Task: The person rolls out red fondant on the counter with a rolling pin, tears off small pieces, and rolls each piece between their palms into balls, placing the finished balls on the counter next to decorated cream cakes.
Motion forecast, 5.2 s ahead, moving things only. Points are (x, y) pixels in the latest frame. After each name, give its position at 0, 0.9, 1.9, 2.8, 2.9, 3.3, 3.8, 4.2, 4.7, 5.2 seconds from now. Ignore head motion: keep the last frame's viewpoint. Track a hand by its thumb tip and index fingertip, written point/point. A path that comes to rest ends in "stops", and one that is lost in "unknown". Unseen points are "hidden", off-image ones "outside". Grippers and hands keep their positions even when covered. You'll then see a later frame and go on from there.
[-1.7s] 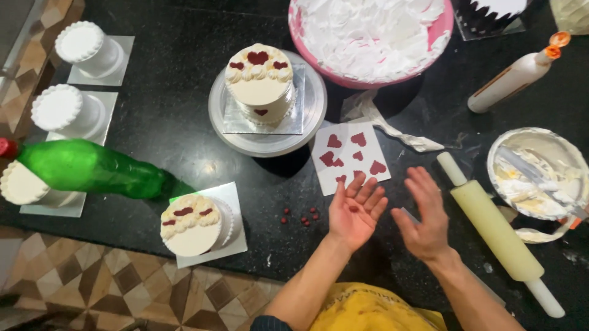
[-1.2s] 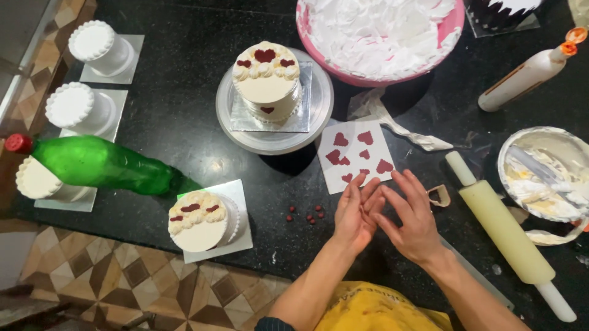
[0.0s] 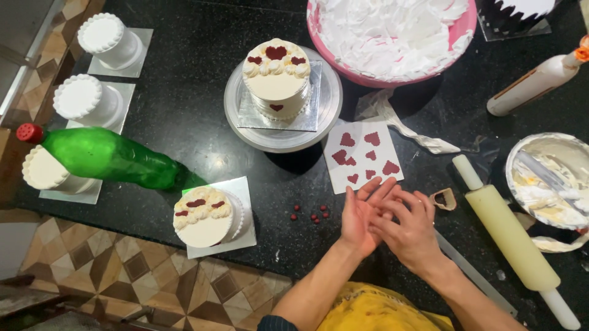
red fondant ball: hidden hidden hidden (369, 215) (367, 211) (365, 215) (362, 221) (359, 223) stops
left hand: (347, 187)/(379, 180) (340, 179)/(366, 169) (332, 185)/(380, 161) (323, 184)/(374, 162) (322, 181)/(372, 164) (314, 185)/(362, 160) (314, 184)/(359, 152) (324, 191)/(370, 160) (319, 188)/(365, 159) (312, 185)/(360, 156)
right hand: (377, 229)/(372, 220) (369, 250)/(363, 211) (367, 259)/(370, 211) (371, 254)/(378, 205) (382, 237)/(386, 203) (367, 245)/(360, 222) (368, 262)/(365, 222) (364, 268)/(364, 221) (360, 283)/(359, 232) (362, 275)/(364, 225)

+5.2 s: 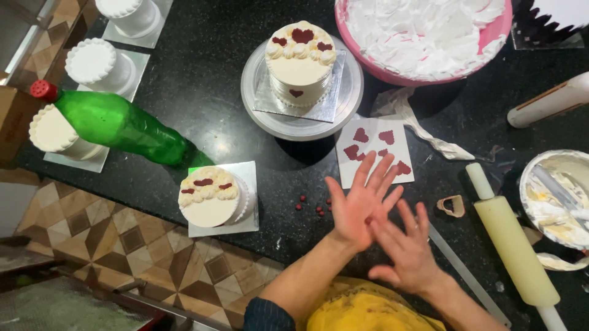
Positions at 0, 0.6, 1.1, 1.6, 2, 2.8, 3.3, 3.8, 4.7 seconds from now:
red fondant ball: (369, 221) (357, 233) (345, 209) hidden hidden hidden (340, 205) stops
red fondant ball: (330, 200) (330, 200) (330, 200) (330, 201) (331, 202) (340, 212) (348, 208) hidden hidden
left hand: (327, 176)/(379, 153) (322, 206)/(355, 190) (298, 212)/(292, 202) (309, 205)/(302, 194) (322, 208)/(319, 197) (336, 218)/(335, 211) (343, 244)/(336, 239) (289, 191)/(328, 160) (308, 197)/(354, 160)
right hand: (368, 272)/(374, 222) (364, 239)/(362, 227) (346, 214)/(345, 203) (332, 202)/(332, 198) (339, 207)/(335, 201) (346, 214)/(341, 211) (356, 199)/(350, 206) (345, 254)/(339, 226) (353, 268)/(354, 220)

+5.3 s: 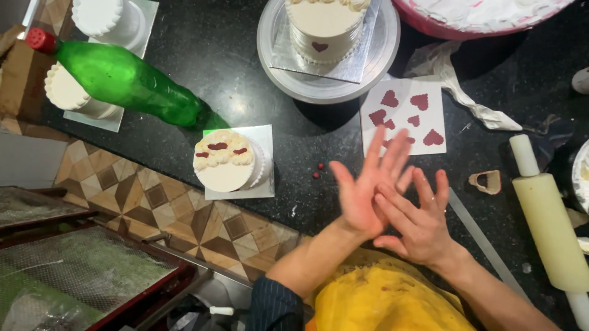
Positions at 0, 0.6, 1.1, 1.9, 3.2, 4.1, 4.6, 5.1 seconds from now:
red fondant ball: hidden hidden (364, 155) (350, 153) stops
red fondant ball: hidden hidden hidden (349, 188) (371, 204) (377, 198) (377, 199) hidden
left hand: (326, 163)/(383, 126) (315, 159)/(367, 122) (266, 178)/(287, 148) (344, 194)/(343, 188) (359, 205)/(357, 204) (360, 199)/(357, 198) (359, 206)/(358, 204) (315, 163)/(360, 132)
right hand: (372, 240)/(380, 195) (368, 218)/(368, 193) (361, 163)/(360, 145) (354, 191)/(354, 180) (381, 205)/(374, 199) (386, 194)/(380, 190) (387, 202)/(379, 192) (371, 224)/(366, 199)

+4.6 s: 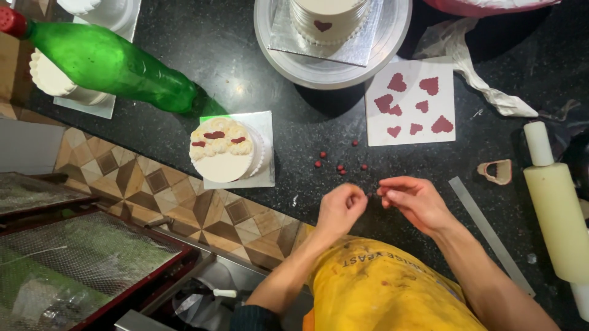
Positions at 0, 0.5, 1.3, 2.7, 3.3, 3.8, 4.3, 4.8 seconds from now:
red fondant ball: (381, 191) hidden hidden (365, 201) (366, 190) (385, 162) stops
left hand: (362, 198)/(361, 196) (317, 157)/(365, 123) (327, 162)/(383, 122) (316, 158)/(369, 115) (316, 149)/(377, 128) (280, 163)/(304, 144) (334, 174)/(345, 164) (337, 170)/(333, 162)
right hand: (391, 194)/(383, 184) (374, 220)/(370, 195) (368, 241)/(374, 191) (365, 256)/(371, 203) (386, 200)/(388, 179) (388, 173)/(388, 160) (385, 168)/(386, 154) (394, 178)/(397, 165)

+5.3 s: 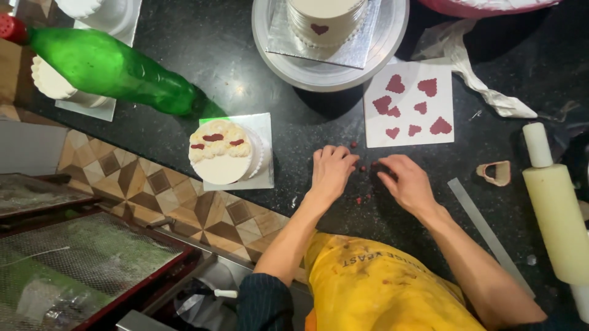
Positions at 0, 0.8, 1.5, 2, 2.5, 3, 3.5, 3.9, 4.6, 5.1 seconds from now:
red fondant ball: (316, 166) (316, 166) (317, 164) (324, 166) (363, 208) (369, 215) (373, 204) (370, 207) (383, 191) (374, 194)
red fondant ball: (342, 173) (342, 173) (340, 170) (366, 163) stops
left hand: (353, 168)/(356, 158) (312, 168)/(308, 160) (319, 171)/(312, 161) (326, 171)/(323, 161) (370, 216)/(370, 211) (366, 217)/(368, 216) (366, 207)/(369, 208) (368, 208)/(369, 209) (358, 187)/(361, 182) (314, 152)/(364, 105)
right hand: (381, 175)/(382, 161) (372, 169)/(371, 158) (345, 181)/(337, 172) (390, 169)/(390, 158) (373, 224)/(364, 208) (374, 220)/(373, 211) (377, 213)/(371, 197) (375, 211)/(374, 203) (388, 196)/(383, 184) (380, 232)/(378, 194)

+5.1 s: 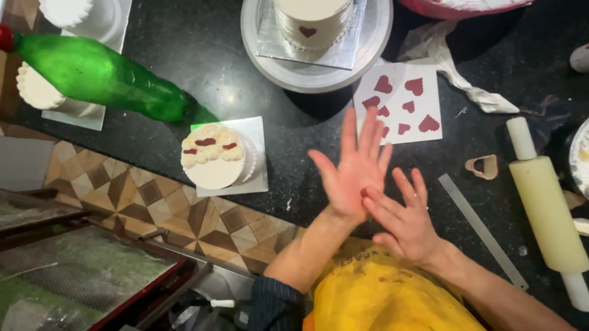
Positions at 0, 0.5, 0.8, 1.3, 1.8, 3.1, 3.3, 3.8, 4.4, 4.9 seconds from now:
red fondant ball: (364, 192) (365, 197) (366, 205) (379, 194) hidden (384, 163) (384, 163) (384, 163) hidden hidden
left hand: (304, 153)/(351, 106) (301, 162)/(353, 106) (298, 166)/(350, 109) (318, 170)/(380, 116) (317, 168)/(371, 124) (354, 206)/(360, 190) (339, 202)/(339, 189) (330, 192)/(334, 186) (310, 152)/(365, 125) (315, 159)/(375, 132)
right hand: (373, 230)/(369, 193) (373, 237)/(374, 193) (374, 251)/(375, 203) (377, 243)/(384, 196) (367, 253)/(368, 210) (373, 199)/(371, 187) (357, 208)/(353, 192) (370, 224)/(362, 217) (352, 234)/(354, 191) (361, 230)/(369, 180)

